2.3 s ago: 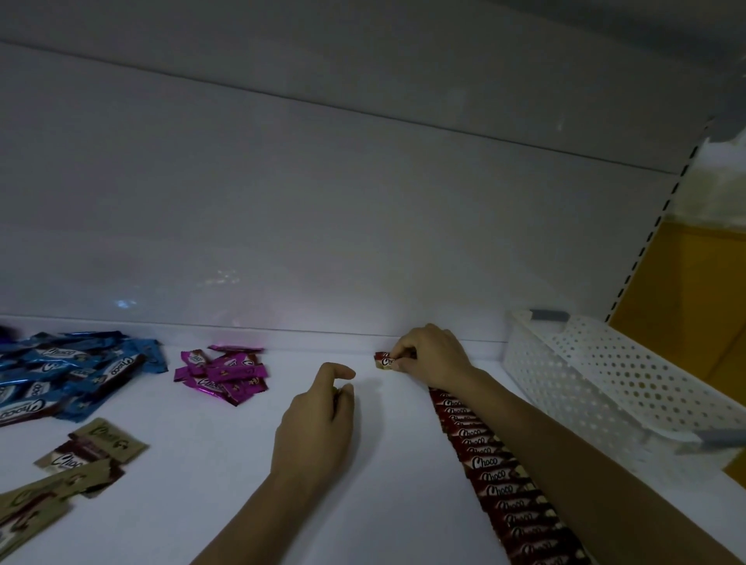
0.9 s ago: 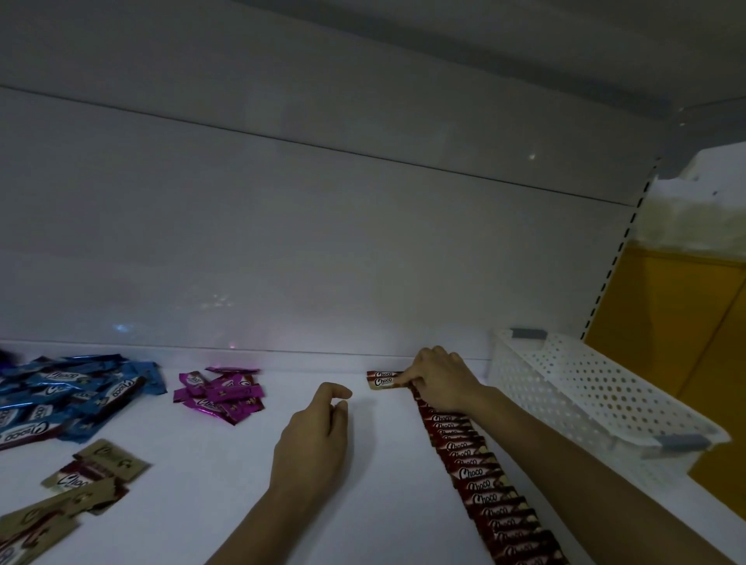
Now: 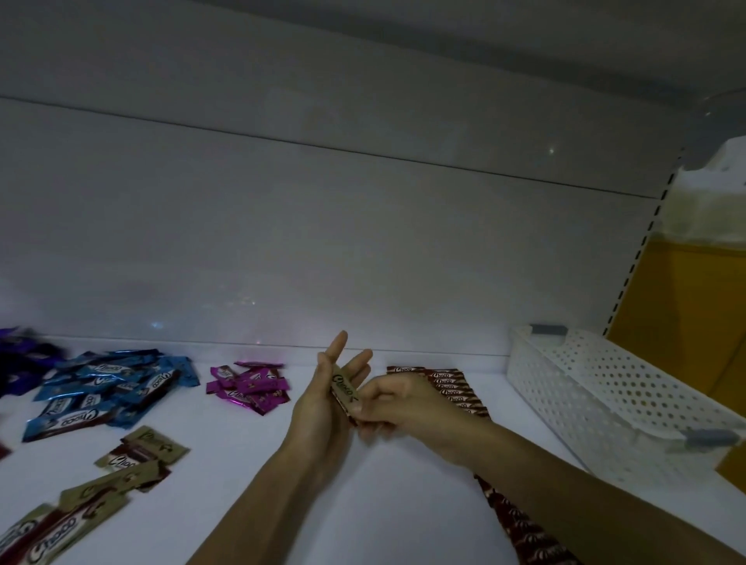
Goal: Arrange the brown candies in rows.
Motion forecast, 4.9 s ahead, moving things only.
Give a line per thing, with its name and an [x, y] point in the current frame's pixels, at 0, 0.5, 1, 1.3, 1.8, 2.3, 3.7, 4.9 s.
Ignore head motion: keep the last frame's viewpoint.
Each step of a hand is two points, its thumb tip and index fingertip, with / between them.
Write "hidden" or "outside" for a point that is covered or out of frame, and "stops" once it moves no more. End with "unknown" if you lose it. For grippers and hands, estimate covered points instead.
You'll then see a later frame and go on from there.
brown and gold Choco candy: [345, 393] [385, 405] [406, 391] [405, 379] stops
bunch of brown and gold Choco candies: [99, 489] [99, 489] [99, 489] [99, 489] [99, 489] [99, 489] [145, 481] [173, 407]
left hand: [327, 348]/[354, 332] [343, 371]/[326, 351] [359, 383]/[348, 365] [358, 383]/[347, 362] [359, 385]/[348, 365] [362, 391]/[354, 372] [121, 507]/[131, 454] [152, 422]/[156, 386]
right hand: [346, 406]/[348, 412] [394, 402]/[391, 405] [402, 391]/[400, 376] [404, 378]/[402, 366] [405, 377]/[403, 366] [404, 362]/[402, 344] [182, 449]/[143, 458] [203, 390]/[204, 391]

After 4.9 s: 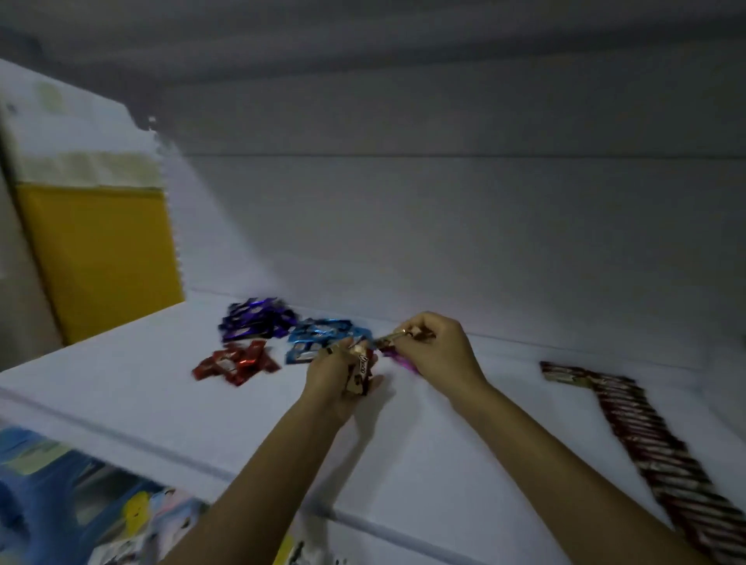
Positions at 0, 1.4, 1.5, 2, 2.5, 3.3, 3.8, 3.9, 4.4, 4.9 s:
bunch of brown and gold Choco candies: [358, 366] [502, 370] [502, 370] [501, 371] [500, 371] [515, 375] stops
brown and gold Choco candy: [402, 337] [563, 381] [561, 381] [563, 383] [562, 383] [560, 380] [559, 377] [559, 377] [559, 377] hidden
brown and gold Choco candy: hidden hidden hidden hidden hidden [572, 348] [576, 380] [572, 381] [571, 378] [567, 370]
left hand: [358, 361]/[360, 338] [507, 362]/[512, 346] [508, 362]/[513, 346] [507, 364]/[514, 346] [512, 367]/[507, 344] [545, 382]/[543, 377] [525, 369]/[518, 350] [527, 367]/[530, 361] [527, 367]/[527, 356] [537, 366]/[540, 370]
right hand: [394, 340]/[397, 339] [563, 374]/[561, 363] [568, 382]/[568, 369] [569, 377]/[565, 367] [568, 379]/[565, 369] [565, 367]/[570, 370] [577, 377]/[572, 380] [572, 377]/[568, 381] [574, 374]/[569, 376] [555, 364]/[553, 363]

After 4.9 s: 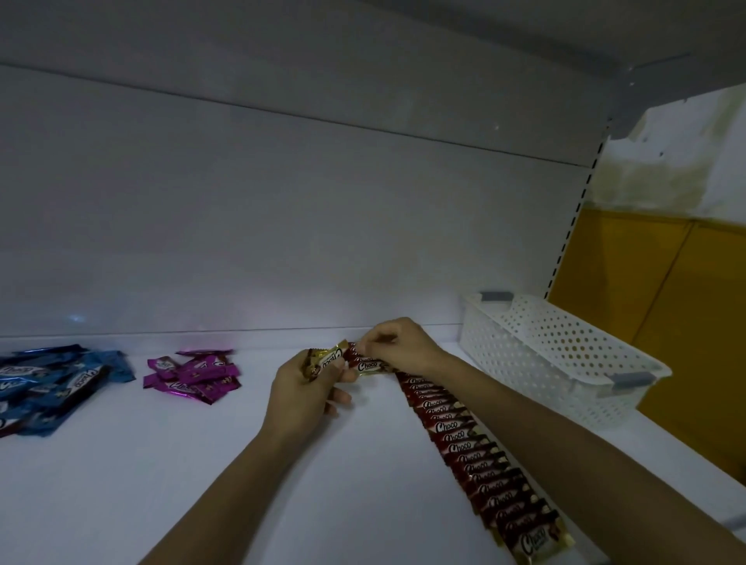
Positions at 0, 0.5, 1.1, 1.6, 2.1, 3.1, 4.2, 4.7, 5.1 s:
bunch of brown and gold Choco candies: [316, 363] [325, 362] [304, 353] [309, 354] [309, 352] [303, 370] hidden hidden hidden
brown and gold Choco candy: [333, 355] [352, 352] [377, 347] [370, 377] [369, 375] hidden [365, 370] stops
brown and gold Choco candy: hidden hidden hidden hidden hidden [314, 355] [365, 356] [371, 378] [371, 378]
left hand: [338, 357]/[342, 361] [345, 356]/[354, 361] [315, 364]/[318, 349] [319, 357]/[322, 353] [315, 351]/[321, 353] [307, 337]/[326, 328] [316, 353]/[332, 348] [317, 354]/[329, 346] [318, 346]/[323, 337]
right hand: [356, 348]/[354, 347] [360, 339]/[355, 344] [381, 348]/[376, 339] [368, 362]/[363, 362] [365, 372]/[368, 362] [318, 364]/[323, 368] [371, 351]/[370, 350] [373, 369]/[370, 354] [368, 379]/[365, 365]

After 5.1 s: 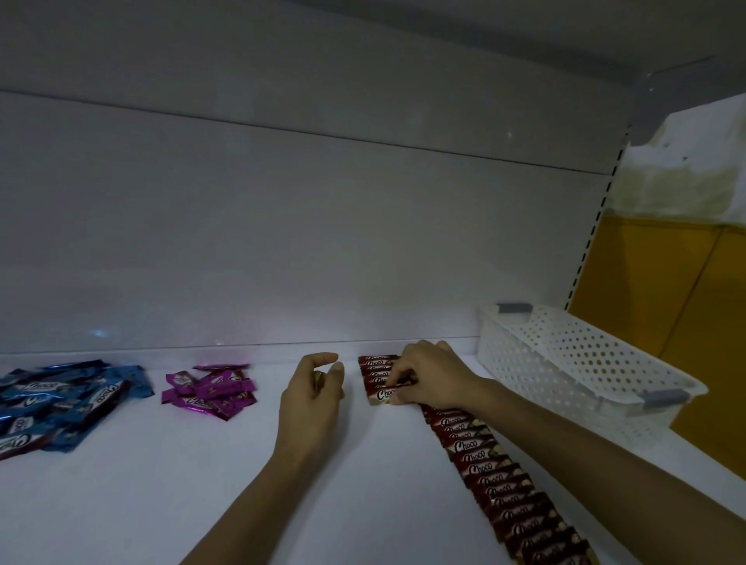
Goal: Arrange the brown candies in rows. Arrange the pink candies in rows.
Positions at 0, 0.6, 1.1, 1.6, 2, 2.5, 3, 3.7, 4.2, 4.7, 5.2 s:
brown and gold Choco candy: hidden [341, 395] [387, 375] [402, 374] [393, 401] stops
left hand: [333, 362]/[338, 352] [312, 341]/[341, 319] [343, 351]/[380, 369] [353, 383]/[334, 347] [351, 385]/[334, 348] [347, 384]/[334, 354] [372, 411]/[367, 405] [374, 415]/[360, 425] [365, 403]/[354, 373] [229, 431]/[216, 377] [231, 425]/[199, 358]
right hand: [384, 395]/[381, 381] [345, 379]/[341, 395] [397, 364]/[389, 363] [402, 369]/[397, 361] [385, 389]/[382, 385] [384, 395]/[383, 389] [409, 382]/[410, 376] [404, 401]/[403, 393] [386, 359]/[385, 338] [257, 404]/[258, 388] [220, 366]/[222, 372]

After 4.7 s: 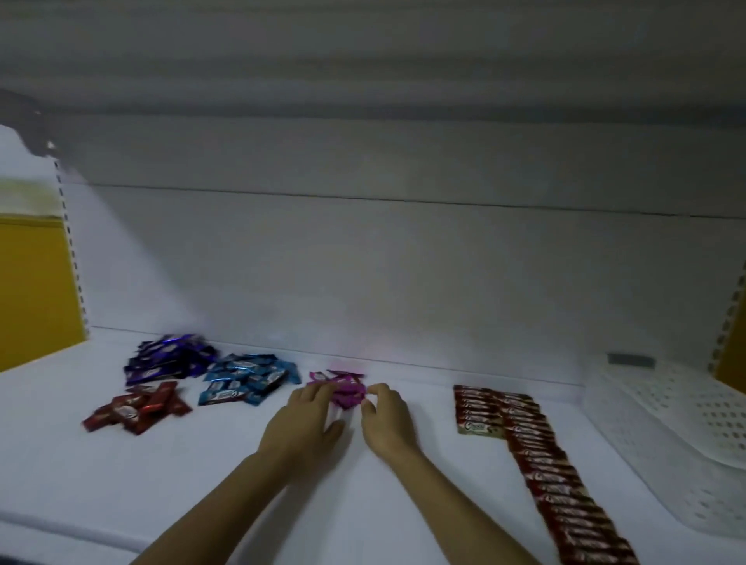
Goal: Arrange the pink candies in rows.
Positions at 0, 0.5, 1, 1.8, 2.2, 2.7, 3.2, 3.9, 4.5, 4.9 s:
bunch of pink Choco candies: [343, 388] [331, 384] [353, 400] [351, 403] [352, 396] [316, 353] [321, 358] [328, 364] [333, 368] [328, 359]
pink Choco candy: hidden hidden hidden hidden hidden [297, 379] [305, 366] [340, 370] [376, 366] [328, 341]
left hand: [347, 413]/[342, 374] [348, 414]/[332, 362] [365, 411]/[357, 386] [372, 424]/[369, 386] [357, 398]/[364, 377] [322, 346]/[322, 346] [328, 349]/[328, 351] [336, 357]/[336, 353] stops
right hand: [367, 401]/[368, 391] [344, 371]/[345, 377] [372, 378]/[365, 375] [351, 403]/[352, 391] [365, 386]/[353, 385] [333, 408]/[338, 396] [347, 400]/[345, 394] [367, 396]/[382, 398] [397, 386]/[416, 376] [353, 377]/[352, 375]

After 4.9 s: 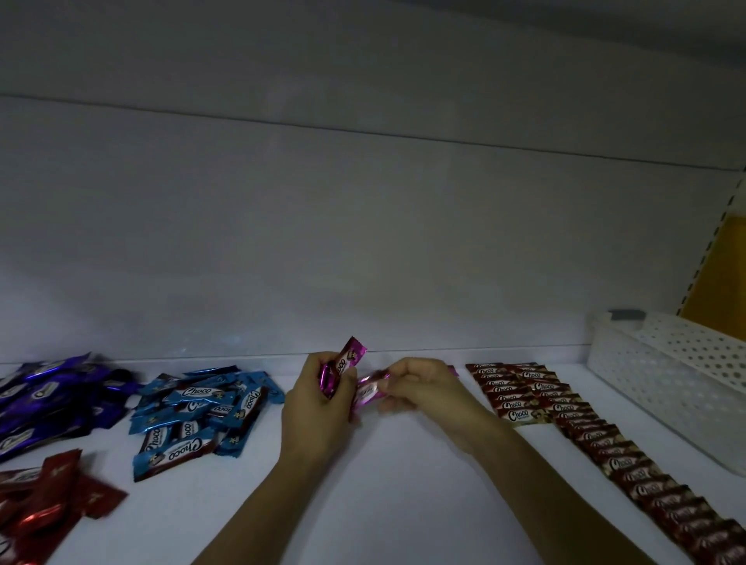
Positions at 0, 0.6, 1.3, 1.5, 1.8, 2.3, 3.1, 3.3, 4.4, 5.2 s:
pink Choco candy: [371, 389] [400, 374] [422, 401] [415, 404] [419, 406] [433, 376] [428, 375] stops
pink Choco candy: hidden [364, 368] [370, 376] [370, 375] [371, 376] [370, 375] [385, 367] [417, 360] [436, 380] [437, 383]
right hand: [378, 386]/[377, 384] [415, 370]/[414, 369] [420, 391]/[419, 381] [423, 400]/[420, 396] [422, 398]/[420, 388] [443, 360]/[434, 349] [406, 362]/[401, 362] [425, 353]/[431, 345] [445, 366]/[440, 359] [446, 371]/[434, 358]

